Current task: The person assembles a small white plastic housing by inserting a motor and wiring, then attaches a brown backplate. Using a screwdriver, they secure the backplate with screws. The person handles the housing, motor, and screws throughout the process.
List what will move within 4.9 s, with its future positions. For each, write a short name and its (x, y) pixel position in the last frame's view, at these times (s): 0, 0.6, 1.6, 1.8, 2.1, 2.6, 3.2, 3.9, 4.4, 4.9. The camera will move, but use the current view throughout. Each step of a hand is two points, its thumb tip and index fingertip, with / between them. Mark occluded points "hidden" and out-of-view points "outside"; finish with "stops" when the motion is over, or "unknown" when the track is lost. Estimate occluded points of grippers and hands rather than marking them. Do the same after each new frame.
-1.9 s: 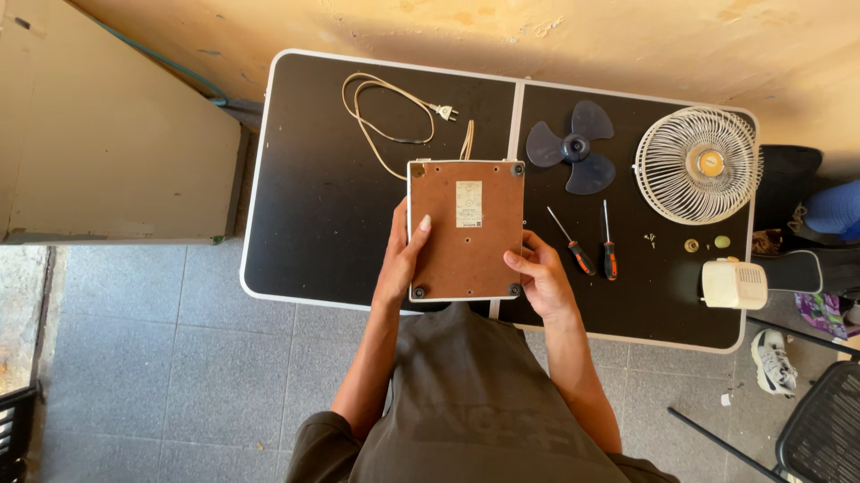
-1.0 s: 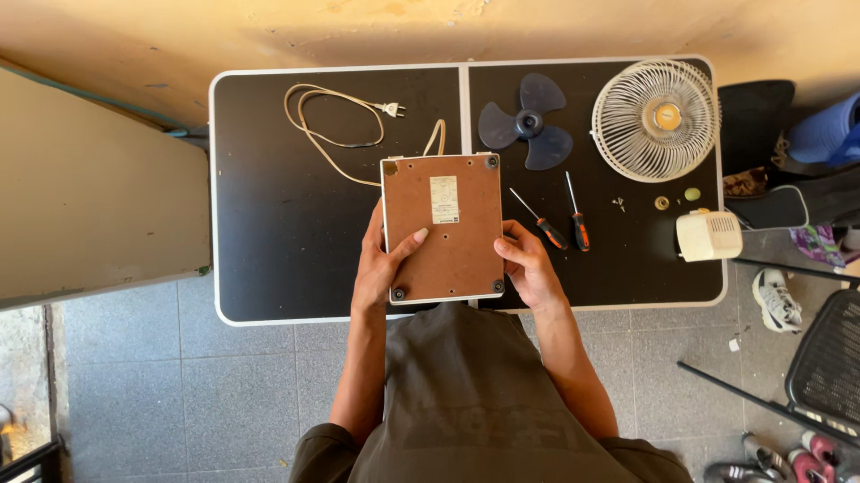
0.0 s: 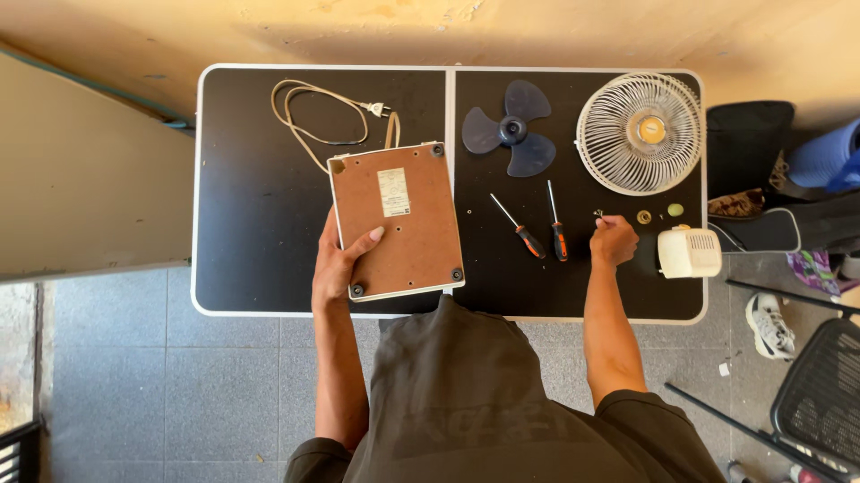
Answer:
white fan housing with brown backplate: (396, 221) (426, 232) (430, 245) (431, 247) (433, 247) (435, 250) stops
small metal screw: (598, 217) (513, 171) (457, 182) (455, 187) (459, 185) stops
left hand: (381, 233)/(356, 192) (414, 245)/(380, 198) (421, 259)/(386, 209) (421, 261)/(386, 210) stops
right hand: (599, 218)/(606, 217) (517, 165)/(519, 159) (459, 182)/(461, 182) (456, 184)/(460, 184) (458, 185)/(465, 184) (456, 187)/(462, 181) (463, 183)/(458, 180) (466, 185)/(466, 183) (465, 187)/(463, 182) (457, 189)/(469, 182)

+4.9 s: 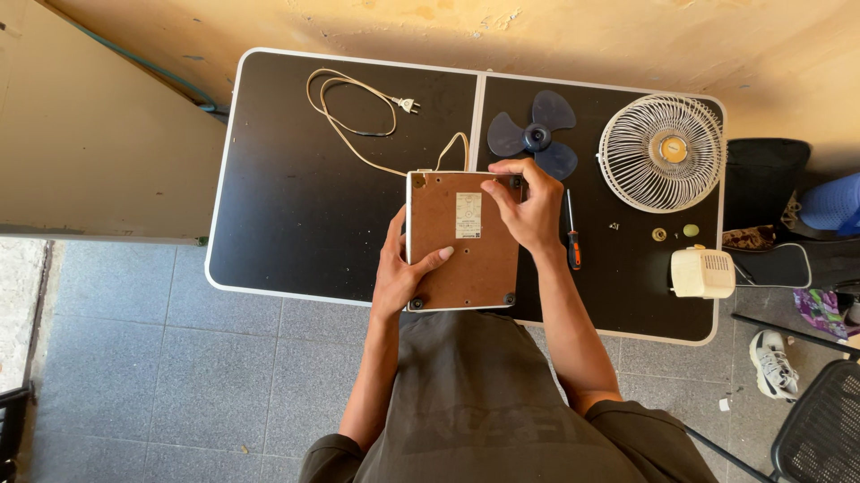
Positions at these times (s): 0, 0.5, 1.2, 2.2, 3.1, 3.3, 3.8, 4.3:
white fan housing with brown backplate: (464, 241) (461, 243) (441, 245) (412, 254) (412, 250) (419, 247) (421, 242) (422, 240)
small metal screw: (492, 178) (494, 181) (486, 189) (465, 219) (459, 212) (469, 209) (472, 204) (473, 200)
left hand: (450, 251)/(417, 201) (448, 251)/(418, 201) (424, 249)/(413, 196) (390, 253)/(403, 198) (393, 247)/(405, 196) (397, 246)/(408, 194) (401, 240)/(412, 189) (401, 239)/(412, 188)
right hand: (487, 181)/(499, 175) (495, 182)/(496, 174) (483, 187)/(496, 195) (465, 216)/(471, 229) (462, 212)/(464, 213) (471, 210)/(473, 209) (472, 202)/(475, 207) (472, 200)/(475, 204)

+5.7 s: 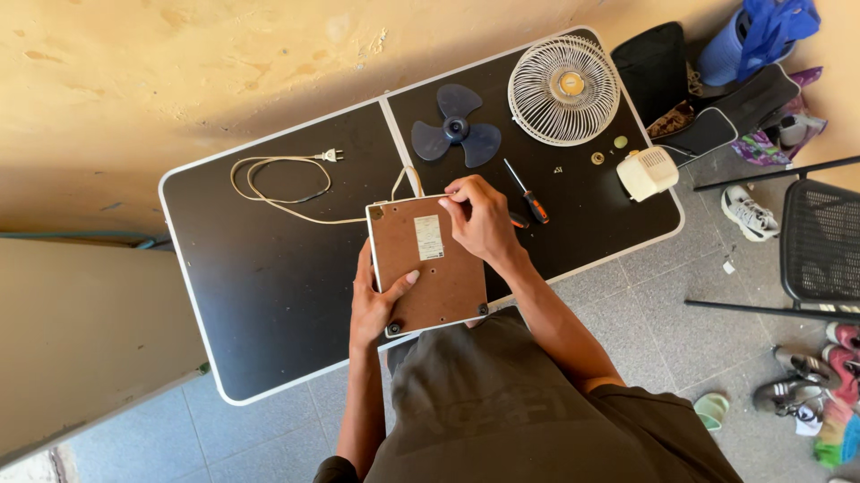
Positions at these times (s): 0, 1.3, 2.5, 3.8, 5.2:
white fan housing with brown backplate: (427, 264) (461, 243) (429, 268) (418, 290) (420, 292)
small metal screw: (445, 200) (475, 180) hidden hidden hidden
small metal screw: hidden (562, 173) (406, 215) (395, 230) (405, 233)
left hand: (417, 273)/(385, 229) (452, 255)/(403, 219) (416, 277)/(389, 229) (406, 302)/(389, 244) (405, 301)/(391, 243)
right hand: (443, 197)/(456, 195) (563, 170)/(567, 168) (409, 217)/(412, 212) (394, 234)/(407, 234) (405, 237)/(413, 238)

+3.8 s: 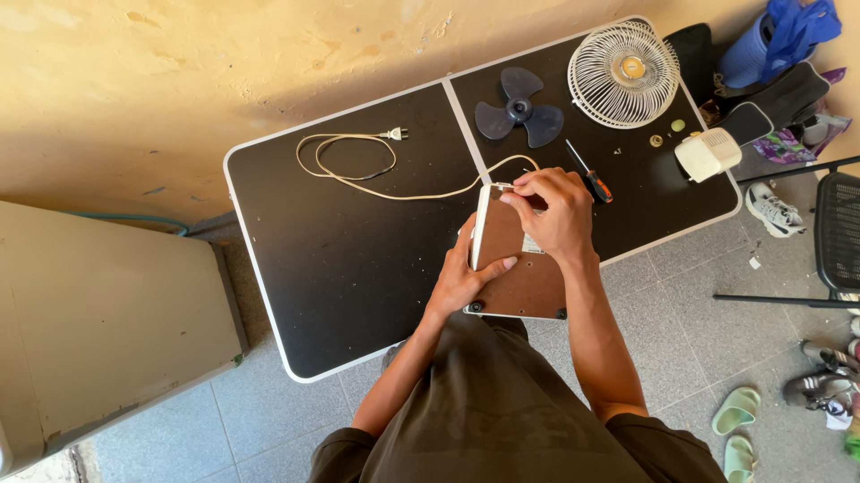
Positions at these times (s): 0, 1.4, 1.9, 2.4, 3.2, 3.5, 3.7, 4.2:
white fan housing with brown backplate: (521, 252) (523, 254) (528, 249) (520, 245) (535, 189) (537, 177) (533, 169) (535, 165)
small metal screw: (505, 190) (515, 193) (518, 187) (519, 178) (547, 104) (554, 90) (550, 82) (544, 76)
left hand: (512, 263)/(486, 209) (512, 262)/(488, 209) (514, 253)/(492, 199) (506, 246)/(496, 191) (516, 195)/(521, 123) (517, 189)/(523, 111) (514, 182)/(520, 101) (515, 178)/(516, 97)
right hand: (502, 195)/(518, 193) (515, 197)/(524, 197) (515, 194)/(522, 179) (523, 183)/(522, 177) (549, 108)/(555, 107) (557, 94)/(566, 100) (549, 83)/(560, 91) (546, 79)/(550, 76)

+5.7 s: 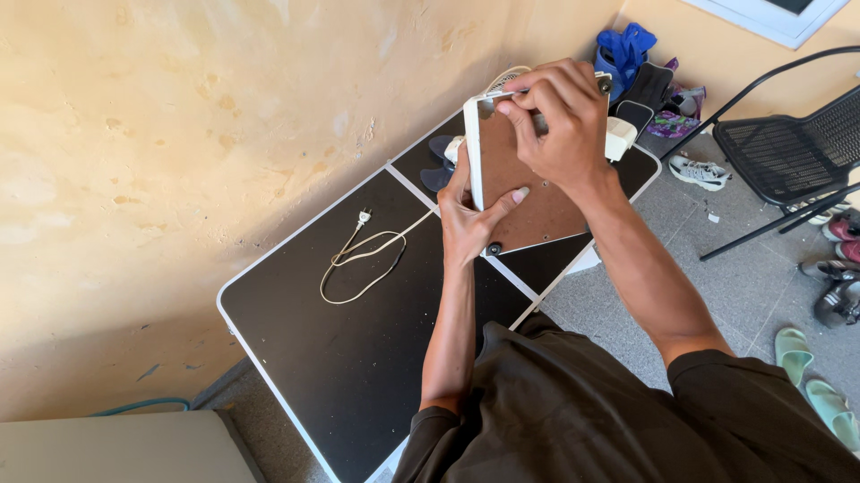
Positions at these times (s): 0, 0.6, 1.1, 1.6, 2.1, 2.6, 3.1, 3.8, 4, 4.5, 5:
white fan housing with brown backplate: (536, 172) (531, 168) (528, 159) (536, 165) (542, 174) (543, 176) (532, 187) (528, 190) (531, 188) (525, 184) (515, 203)
large black and orange screwdriver: (565, 160) (565, 160) (565, 160) (565, 160) (565, 160) (565, 160) (565, 160) (565, 160) (565, 160) (540, 175) (524, 185)
small metal screw: (501, 102) (499, 103) (496, 97) (499, 109) (474, 141) hidden hidden (465, 183) (467, 179) (473, 168) (461, 186)
left hand: (526, 192)/(489, 135) (521, 188)/(476, 131) (520, 184)/(477, 130) (533, 184)/(481, 140) (540, 192)/(487, 163) (545, 188)/(497, 177) (533, 198)/(490, 190) (529, 200)/(483, 195) (533, 199)/(487, 191) (525, 192)/(481, 190) (502, 215)/(467, 218)
right hand: (501, 102)/(525, 111) (499, 102)/(506, 98) (498, 96)/(507, 99) (497, 112)/(505, 107) (494, 125)/(488, 133) (482, 164)/(482, 151) (486, 169)/(476, 166) (476, 180)/(473, 168) (478, 177)/(469, 167) (475, 155)/(480, 155) (528, 190)/(535, 172)

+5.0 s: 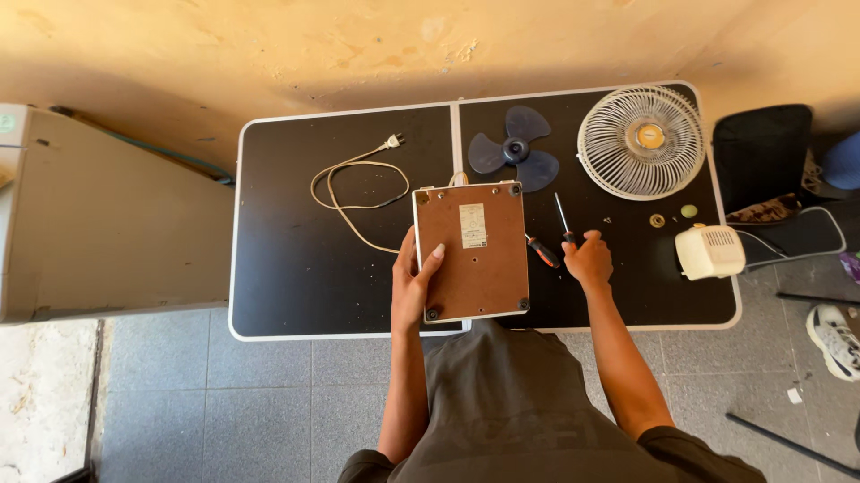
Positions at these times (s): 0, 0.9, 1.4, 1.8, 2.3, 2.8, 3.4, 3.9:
white fan housing with brown backplate: (472, 252) (470, 300) (462, 307) (459, 308) (493, 297) (521, 293) stops
large black and orange screwdriver: (568, 235) (580, 217) (562, 234) (550, 236) (600, 212) (590, 286) (593, 284) (589, 278)
small metal screw: (494, 190) (497, 253) (481, 256) (480, 256) (522, 247) (553, 239) (561, 242) (563, 240)
small metal screw: (441, 195) (442, 256) (426, 266) (427, 266) (470, 249) (508, 243) (517, 244) (518, 244)
left hand: (441, 252)/(425, 224) (431, 260)/(411, 234) (413, 264)/(409, 257) (424, 266)/(408, 257) (460, 251)/(446, 233) (498, 245)/(481, 230) (507, 248)/(488, 231) (512, 250)/(492, 232)
right hand: (562, 243)/(589, 234) (603, 232)/(599, 220) (567, 242)/(567, 231) (529, 261)/(541, 237) (618, 234)/(619, 219) (599, 298)/(610, 281) (601, 296)/(610, 282) (596, 303)/(597, 283)

